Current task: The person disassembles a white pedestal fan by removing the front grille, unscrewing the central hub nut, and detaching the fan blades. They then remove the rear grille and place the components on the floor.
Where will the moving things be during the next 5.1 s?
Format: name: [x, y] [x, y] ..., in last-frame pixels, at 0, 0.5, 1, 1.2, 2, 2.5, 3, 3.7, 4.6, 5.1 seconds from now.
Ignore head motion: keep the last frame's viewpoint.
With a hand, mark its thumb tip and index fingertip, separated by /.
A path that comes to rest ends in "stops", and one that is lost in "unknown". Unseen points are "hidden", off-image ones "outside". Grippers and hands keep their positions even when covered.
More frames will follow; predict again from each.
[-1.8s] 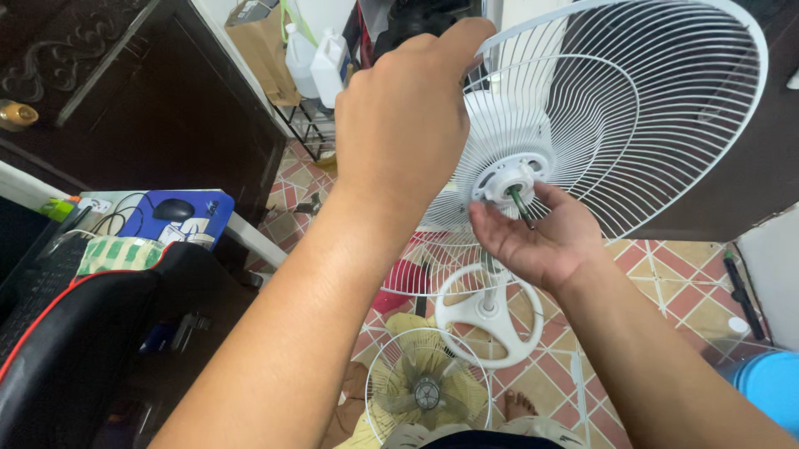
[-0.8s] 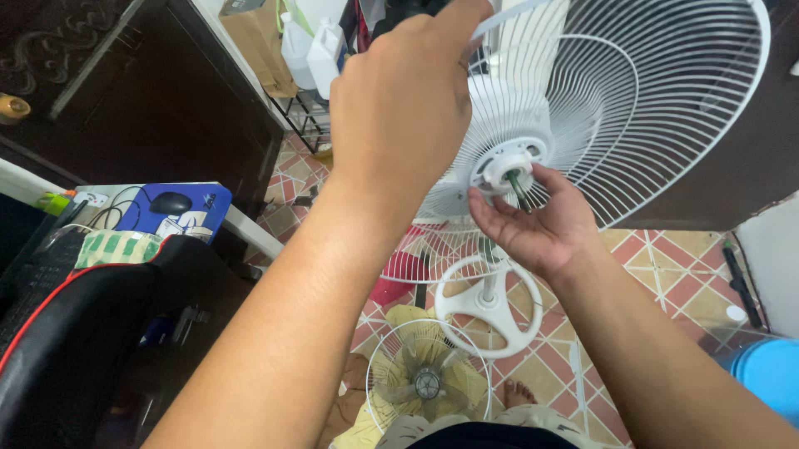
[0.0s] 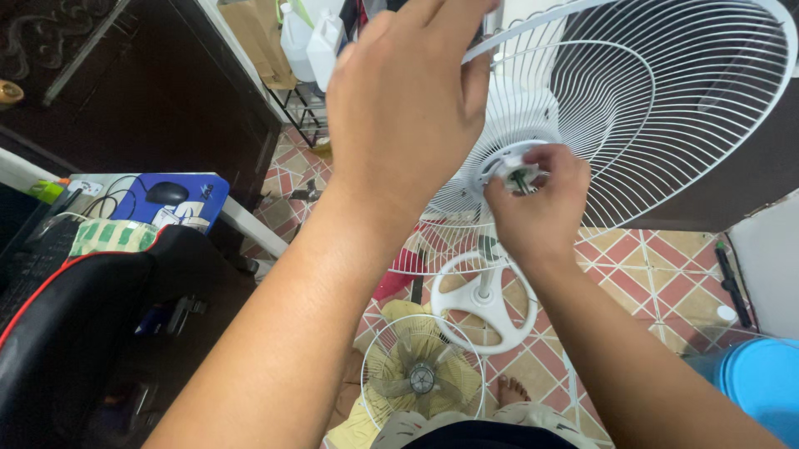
white plastic lock nut: [514, 173] [502, 161] [502, 171] [505, 177] [505, 176] [505, 167] [507, 167] [509, 164] [529, 193] [548, 207]
white wire rear fan grille: [527, 157] [512, 147] [513, 154] [517, 154] [518, 156] [515, 152] stops
left hand: [478, 56]/outside [427, 58]/outside [428, 58]/outside [429, 60]/outside [435, 61]/outside [428, 62]/outside [432, 63]/outside [432, 64]/outside [437, 62]/outside [494, 117]/[506, 54]
right hand: [500, 179]/[529, 158] [528, 156]/[523, 163] [492, 184]/[516, 153] [491, 200]/[490, 177] [495, 193]/[515, 154] [544, 159]/[521, 180] [495, 170]/[521, 155] [532, 150]/[501, 172] [504, 208]/[544, 174] [538, 206]/[556, 185]

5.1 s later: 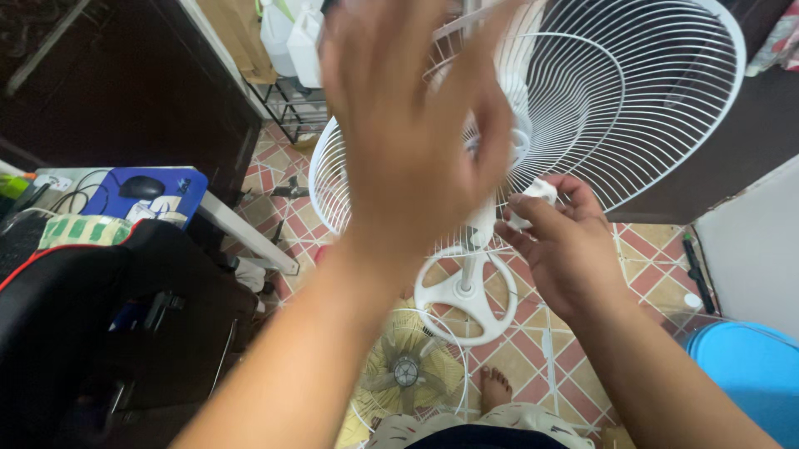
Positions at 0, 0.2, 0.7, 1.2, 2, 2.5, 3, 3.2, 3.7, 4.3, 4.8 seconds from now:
white plastic lock nut: [532, 202] [544, 216] [514, 244] [502, 246] [375, 330] [308, 448] [354, 427] [379, 406] [409, 381] stops
left hand: [487, 104]/[503, 37] [506, 194]/[516, 149] [414, 198]/[495, 183] [405, 203]/[482, 185] [300, 295]/[369, 250] [266, 387]/[327, 345] [327, 413]/[359, 387] [360, 402]/[379, 385] [411, 385]/[413, 383] [409, 381]/[409, 377] [386, 371]/[388, 363]
right hand: [523, 200]/[541, 181] [532, 198]/[526, 189] [579, 198]/[496, 199] [563, 201]/[480, 204] [436, 243]/[364, 276] [384, 342]/[319, 373] [386, 379]/[360, 396] [400, 385]/[382, 390] [417, 374]/[417, 368] [419, 371]/[425, 362] [426, 373]/[429, 358]

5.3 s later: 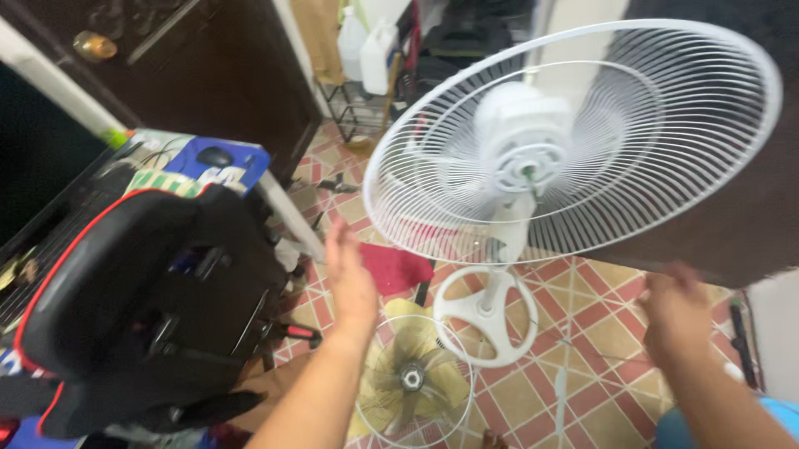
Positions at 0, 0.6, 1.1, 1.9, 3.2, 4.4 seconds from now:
white wire rear fan grille: [534, 160] [500, 156] [491, 160] [511, 162] [460, 298] [447, 379]
left hand: [349, 239]/[345, 223] [338, 197]/[350, 174] [336, 177]/[351, 165] [354, 155]/[370, 149] [301, 344]/[317, 330] [355, 413]/[358, 411]
right hand: [649, 280]/[657, 273] [668, 184]/[688, 136] [704, 185]/[702, 165] [757, 202]/[742, 180] [643, 333]/[639, 298] [483, 375]/[488, 368]

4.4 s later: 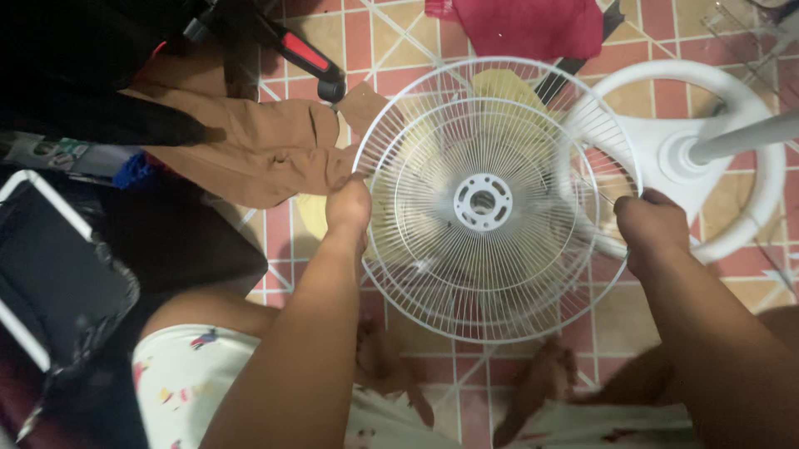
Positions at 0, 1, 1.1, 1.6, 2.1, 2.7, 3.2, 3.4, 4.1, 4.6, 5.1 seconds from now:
white wire rear fan grille: [483, 202] [485, 215] [487, 216] [490, 208] [493, 210] [501, 179] outside hidden hidden hidden hidden
left hand: [358, 175]/[362, 177] [384, 178]/[367, 167] [382, 182]/[364, 170] [388, 182]/[377, 177] [392, 181]/[385, 179] [331, 173]/[341, 191] [105, 18]/[172, 22] unknown
right hand: [621, 207]/[627, 199] [616, 205]/[648, 191] [615, 206]/[644, 194] [611, 207]/[643, 204] [619, 207]/[618, 208] [728, 176]/[726, 159] unknown

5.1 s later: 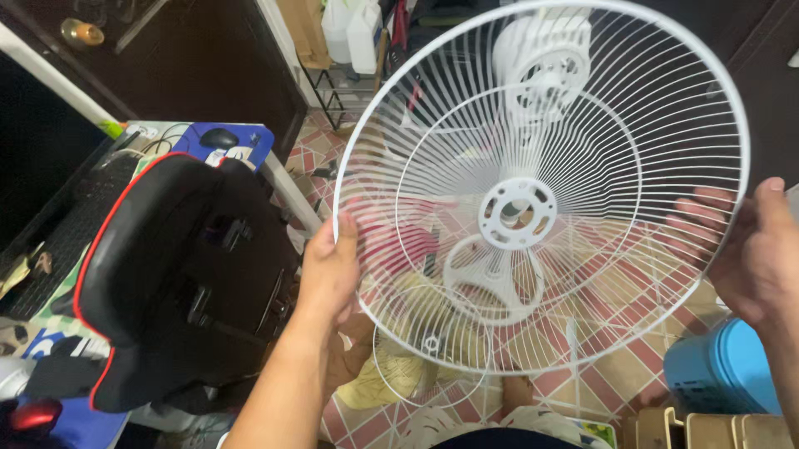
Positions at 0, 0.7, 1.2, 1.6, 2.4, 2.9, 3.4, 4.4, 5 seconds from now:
white wire rear fan grille: [519, 212] [549, 158] [547, 150] [546, 142] [545, 136] stops
left hand: [347, 215]/[369, 206] [355, 143]/[390, 139] [350, 137]/[391, 134] [346, 130]/[389, 127] [344, 120]/[387, 117] [347, 120]/[390, 118] [350, 118]/[392, 116] [350, 123]/[390, 119] [342, 124]/[384, 118]
right hand: [777, 187]/[699, 198] [779, 154]/[719, 155] [779, 153]/[715, 147] [778, 149]/[712, 143] [772, 154]/[714, 145] [763, 154]/[711, 142] [766, 152]/[712, 138] [757, 145]/[709, 126] [754, 150]/[716, 129]

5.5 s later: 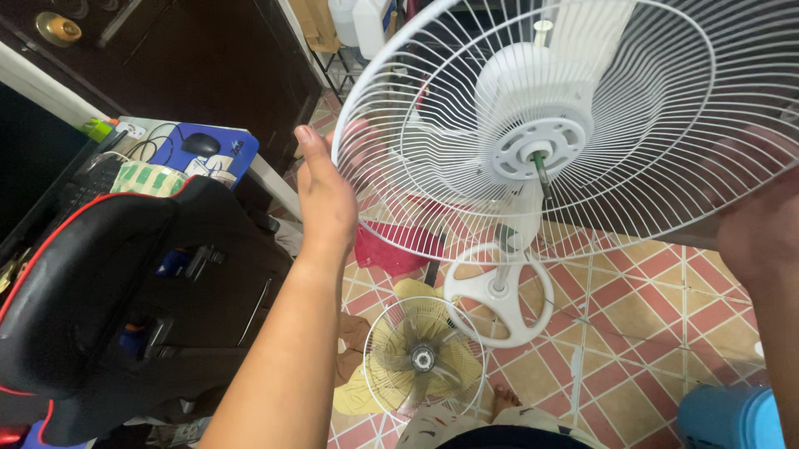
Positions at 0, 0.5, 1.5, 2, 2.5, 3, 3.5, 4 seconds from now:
white wire rear fan grille: [539, 146] [534, 143] [543, 143] [506, 147] stops
left hand: [300, 131]/[359, 129] [295, 132]/[359, 132] [299, 136]/[363, 136] [330, 174]/[318, 140] [380, 213]/[366, 165] [383, 239]/[356, 188] [365, 315]/[337, 266] [383, 412]/[358, 374]

